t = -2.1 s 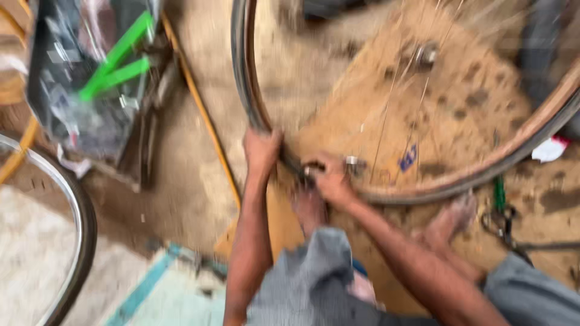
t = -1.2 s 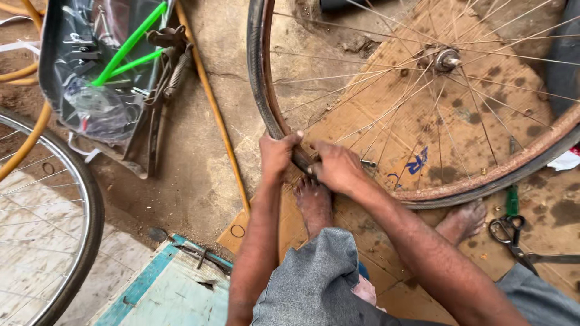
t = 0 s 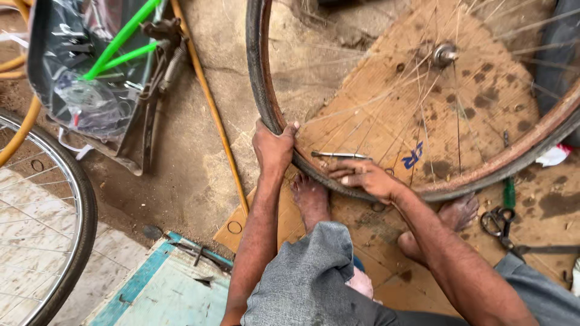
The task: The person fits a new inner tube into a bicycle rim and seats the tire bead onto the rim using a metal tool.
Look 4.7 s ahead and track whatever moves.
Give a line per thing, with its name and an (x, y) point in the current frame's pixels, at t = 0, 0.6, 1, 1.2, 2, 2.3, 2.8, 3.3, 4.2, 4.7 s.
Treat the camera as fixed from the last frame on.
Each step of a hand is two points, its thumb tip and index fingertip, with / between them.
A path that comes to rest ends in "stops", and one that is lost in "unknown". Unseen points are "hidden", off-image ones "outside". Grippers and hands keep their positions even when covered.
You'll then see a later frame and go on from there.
rusty spoked bicycle wheel with tire: (437, 56) (442, 61) (442, 72) (445, 72) (449, 61) (445, 64) (440, 62) (437, 72) (421, 69) (438, 69)
left hand: (296, 124)/(274, 122) (302, 138)/(294, 139) (297, 151)/(295, 133) (295, 140)/(292, 122) (308, 160)/(303, 147) (296, 136)/(291, 120) (268, 124)/(279, 126) (264, 121)/(282, 132) (268, 129)/(275, 140) (253, 71)/(268, 100)
right hand: (342, 183)/(329, 171) (315, 167)/(315, 156) (311, 185)/(317, 176) (304, 176)/(312, 169) (327, 188)/(322, 165) (310, 174)/(313, 156) (320, 177)/(322, 154) (301, 178)/(306, 160) (327, 189)/(328, 182) (290, 159)/(289, 136)

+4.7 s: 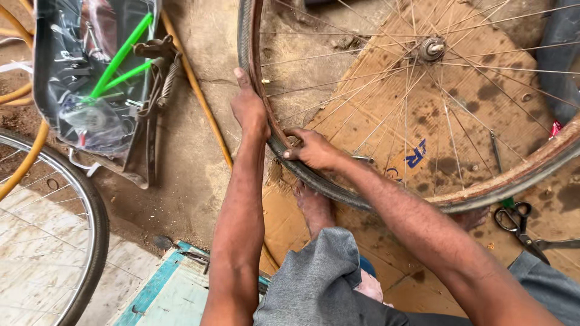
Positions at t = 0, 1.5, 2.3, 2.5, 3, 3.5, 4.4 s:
rusty spoked bicycle wheel with tire: (428, 51) (424, 52) (426, 61) (429, 63) (429, 57) (437, 55) (421, 17)
left hand: (239, 72)/(258, 100) (237, 96)/(260, 109) (250, 103)/(262, 128) (254, 102)/(263, 124) (234, 80)/(258, 100) (245, 87)/(263, 99) (282, 110)/(278, 112)
right hand: (284, 158)/(282, 134) (279, 151)/(281, 123) (318, 181)/(308, 169) (311, 180)/(308, 169) (291, 154)/(288, 143) (286, 165)/(291, 156) (364, 175)/(361, 165)

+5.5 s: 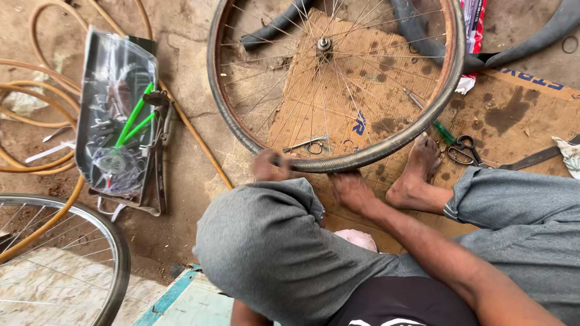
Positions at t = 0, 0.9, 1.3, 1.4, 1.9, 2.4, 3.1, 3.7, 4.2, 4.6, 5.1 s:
rusty spoked bicycle wheel with tire: (330, 47) (342, 48) (324, 45) (323, 44) (332, 30) (333, 34) (340, 42) (343, 55) stops
metal tire lever: (305, 143) (305, 143) (326, 172) (332, 179) (436, 143) (368, 138) (316, 134) (292, 131) (302, 136) (300, 140) (292, 147)
left hand: (295, 158)/(286, 156) (264, 141)/(264, 145) (274, 157)/(274, 160) (275, 159)/(274, 161) (280, 154)/(278, 156) (288, 155)/(285, 156) (285, 153)/(282, 152) (287, 160)/(282, 156) (275, 150)/(284, 147) (271, 148)/(282, 145) (276, 147)/(282, 144)
right hand: (333, 191)/(329, 176) (326, 168)/(329, 164) (333, 172)/(332, 158) (338, 173)/(339, 166) (416, 108)/(413, 106) (398, 96)/(392, 98) (314, 147)/(318, 143) (295, 147)/(300, 140) (310, 151)/(310, 140) (316, 156)/(316, 148) (312, 162)/(314, 156)

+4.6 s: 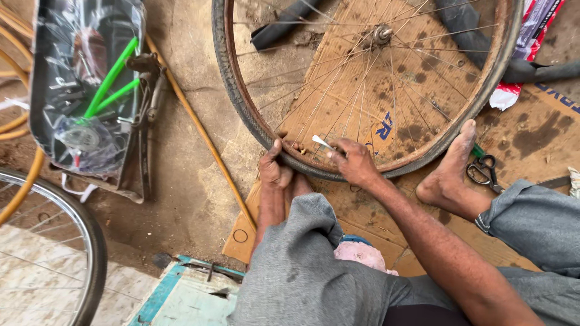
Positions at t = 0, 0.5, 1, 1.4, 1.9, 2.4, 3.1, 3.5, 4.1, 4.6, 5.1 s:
rusty spoked bicycle wheel with tire: (377, 38) (377, 35) (378, 36) (373, 35) (381, 34) (381, 39) (376, 43) (377, 41) (373, 42) (365, 56) (370, 42)
metal tire lever: (327, 146) (319, 152) (314, 152) (310, 154) (319, 156) (319, 158) (442, 178) (413, 177) (366, 182) (375, 190) (407, 175)
left hand: (277, 141)/(288, 136) (283, 140)/(289, 134) (280, 140)/(287, 131) (269, 139)/(296, 129) (258, 144)/(299, 134) (257, 145)/(292, 140) (285, 134)/(276, 129) (286, 130)/(270, 128) (282, 136)/(267, 131) (290, 143)/(286, 147) (274, 126)/(270, 122)
right hand: (330, 154)/(330, 143) (324, 159)/(325, 151) (317, 160)/(316, 146) (314, 166)/(307, 147) (322, 163)/(327, 158) (322, 162)/(324, 158) (443, 179)/(451, 156) (414, 188)/(428, 163) (374, 189)/(376, 187) (381, 189)/(386, 186) (413, 183)/(415, 182)

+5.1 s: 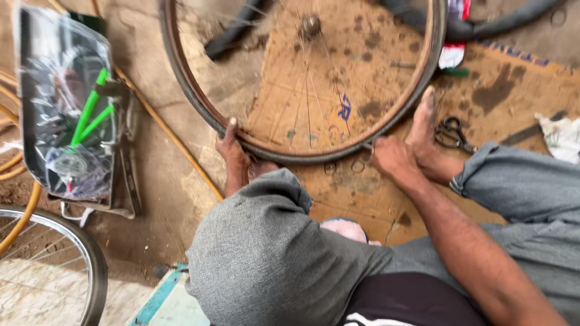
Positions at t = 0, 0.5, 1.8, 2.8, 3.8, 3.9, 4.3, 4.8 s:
rusty spoked bicycle wheel with tire: (308, 29) (313, 28) (324, 28) (323, 39) (310, 42) (312, 41) (315, 34) (311, 30)
metal tire lever: (369, 147) (348, 153) (345, 157) (357, 155) (357, 145) (362, 151) (361, 146) (355, 152)
left hand: (235, 120)/(233, 118) (251, 125)/(245, 128) (242, 116)/(237, 116) (253, 121)/(249, 125) (243, 120)/(237, 124) (243, 120)/(238, 124) (243, 115)/(239, 120) (228, 112)/(227, 113)
right hand: (376, 153)/(378, 152) (359, 164)/(362, 158) (354, 163)/(356, 159) (370, 163)/(367, 157) (368, 153)/(363, 148) (370, 155)/(367, 151) (369, 159)/(368, 152) (370, 159)/(364, 155)

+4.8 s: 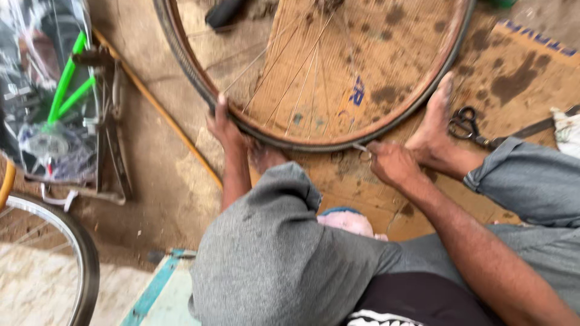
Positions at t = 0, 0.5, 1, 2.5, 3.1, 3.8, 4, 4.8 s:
rusty spoked bicycle wheel with tire: (323, 13) (336, 6) (323, 10) outside (331, 4) (318, 6) outside outside
metal tire lever: (362, 149) (358, 150) (371, 145) (363, 140) (375, 144) (311, 100) (285, 111) (267, 112)
left hand: (227, 101)/(226, 103) (237, 92)/(227, 98) (245, 112)/(243, 115) (271, 117)/(269, 132) (258, 113)/(251, 114) (214, 92)/(213, 99) (238, 103)/(232, 112) (256, 114)/(253, 108)
right hand: (378, 157)/(371, 152) (367, 160)/(365, 152) (381, 155)/(375, 149) (371, 152)/(369, 146) (383, 149)/(383, 145) (323, 111)/(321, 108) (301, 113)/(295, 114) (276, 113)/(285, 115)

